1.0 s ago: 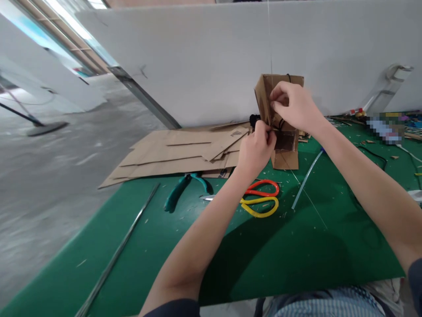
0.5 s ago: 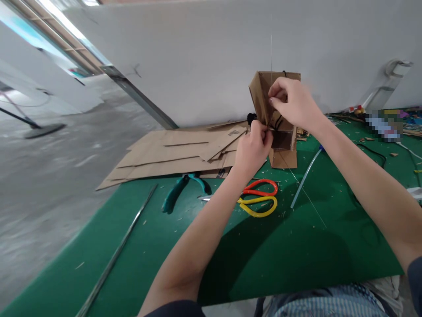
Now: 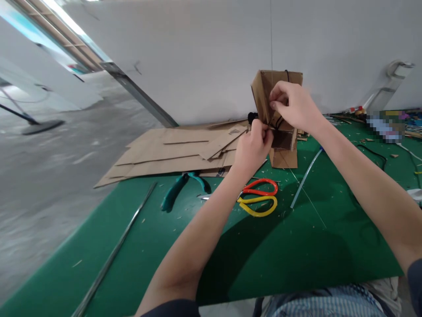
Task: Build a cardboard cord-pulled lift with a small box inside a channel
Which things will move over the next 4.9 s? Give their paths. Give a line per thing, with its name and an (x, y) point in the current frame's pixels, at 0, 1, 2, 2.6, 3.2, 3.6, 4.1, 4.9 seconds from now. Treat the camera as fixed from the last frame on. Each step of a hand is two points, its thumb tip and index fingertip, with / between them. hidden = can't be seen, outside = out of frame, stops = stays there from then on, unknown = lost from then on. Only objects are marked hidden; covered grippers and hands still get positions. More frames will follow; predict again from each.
thin metal wire: (272, 84) (269, 100) hidden hidden hidden hidden hidden hidden
left hand: (268, 132)/(266, 132) (266, 131)/(266, 129) (268, 119)/(267, 116) stops
right hand: (270, 104)/(270, 103) (268, 100)/(268, 106) (288, 147)/(289, 143) (275, 155)/(271, 156) (276, 154)/(272, 154) (277, 155)/(273, 155) (278, 155)/(275, 156) (283, 174)/(297, 171)

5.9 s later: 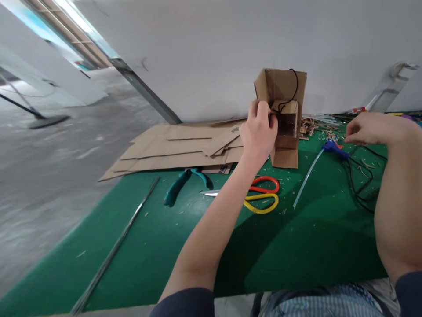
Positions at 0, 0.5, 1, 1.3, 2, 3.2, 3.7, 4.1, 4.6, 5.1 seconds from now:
thin metal wire: (328, 134) (348, 67) (340, 27) (329, 47) (325, 40) (318, 41) (303, 37) (296, 36) (289, 68) (289, 148)
right hand: (349, 140)/(352, 144) (355, 42)/(353, 57) outside/(353, 6) (340, 2)/(344, 15) (329, 2)/(333, 17) (324, 6)/(326, 20) (292, 64)/(297, 65) (284, 83)/(295, 86) (305, 115)/(303, 116) (293, 152)/(290, 152)

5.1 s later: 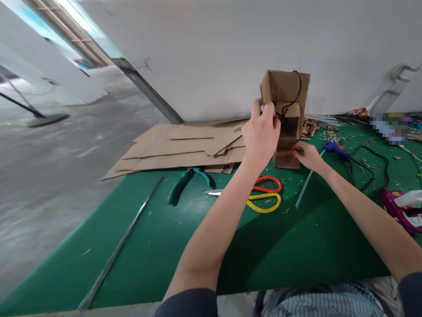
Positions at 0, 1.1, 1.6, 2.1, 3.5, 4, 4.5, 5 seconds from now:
right hand: (295, 152)/(292, 152) (297, 153)/(296, 154) (295, 154)/(293, 155) (293, 154)/(294, 159) (281, 156)/(279, 156) stops

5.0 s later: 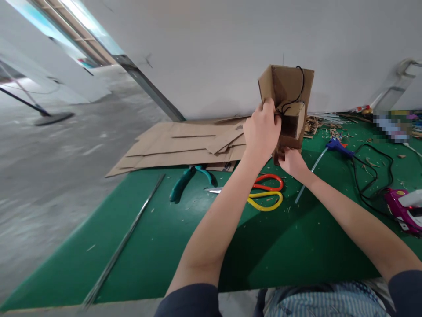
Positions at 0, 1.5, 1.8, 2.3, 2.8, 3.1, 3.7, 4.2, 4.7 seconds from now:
cardboard channel with small box and black cord: (288, 114) (278, 113) (281, 113) (286, 119) (289, 119) (289, 119) (285, 129) (290, 160) (296, 169)
scissors with red and yellow handles: (253, 192) (251, 191) (249, 190) (241, 194) (221, 195) stops
blue glue gun with glue stick: (338, 146) (338, 146) (338, 146) (338, 146) (338, 146) (338, 146) (342, 146) (348, 143) (349, 143)
left hand: (273, 117)/(275, 111) (255, 116)/(248, 104) (257, 117)/(250, 106) (263, 120)/(259, 110) (266, 119)/(261, 110) (267, 120)/(263, 110) (265, 137)/(257, 132) (291, 183)/(276, 171) (330, 234)/(322, 215)
right hand: (282, 155)/(281, 154) (267, 211)/(265, 184) (259, 215)/(257, 193) (245, 209)/(241, 194) (275, 169)/(272, 164) (264, 162)/(261, 165) (308, 183)/(306, 179) (336, 170)/(335, 171) (334, 152)/(338, 147)

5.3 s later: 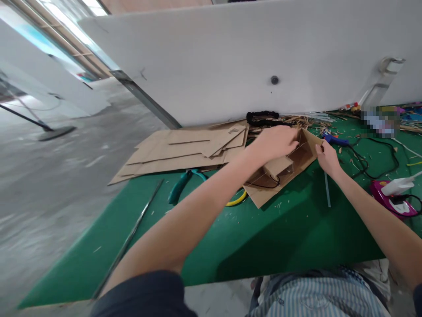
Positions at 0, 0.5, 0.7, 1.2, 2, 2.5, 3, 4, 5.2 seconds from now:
cardboard channel with small box and black cord: (282, 167) (274, 169) stops
left hand: (294, 144)/(292, 144) (305, 145)/(305, 146) (304, 144)/(305, 149) (304, 144)/(306, 146) (306, 158)/(304, 159) stops
right hand: (316, 145)/(314, 146) (315, 148)/(311, 144) (313, 148)/(310, 144) (313, 150)/(311, 145) (313, 149)/(312, 146) (312, 151)/(310, 147) (312, 152)/(310, 150) (311, 153)/(313, 161) (312, 152)/(314, 160)

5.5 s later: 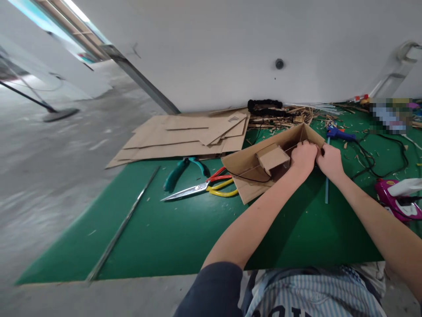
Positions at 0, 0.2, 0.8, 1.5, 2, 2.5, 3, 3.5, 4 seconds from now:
cardboard channel with small box and black cord: (274, 160) (275, 160) (279, 158) (285, 145) stops
left hand: (311, 147)/(310, 150) (310, 149)/(310, 150) (315, 154)/(315, 153) (315, 157)/(318, 157) (312, 160)/(315, 159) stops
right hand: (316, 147)/(316, 154) (318, 145)/(317, 149) (327, 156)/(321, 153) (328, 158)/(329, 159) (324, 161)/(326, 162) (324, 161)/(327, 162) (325, 162)/(327, 163) (325, 162)/(328, 163) (335, 163)/(328, 161)

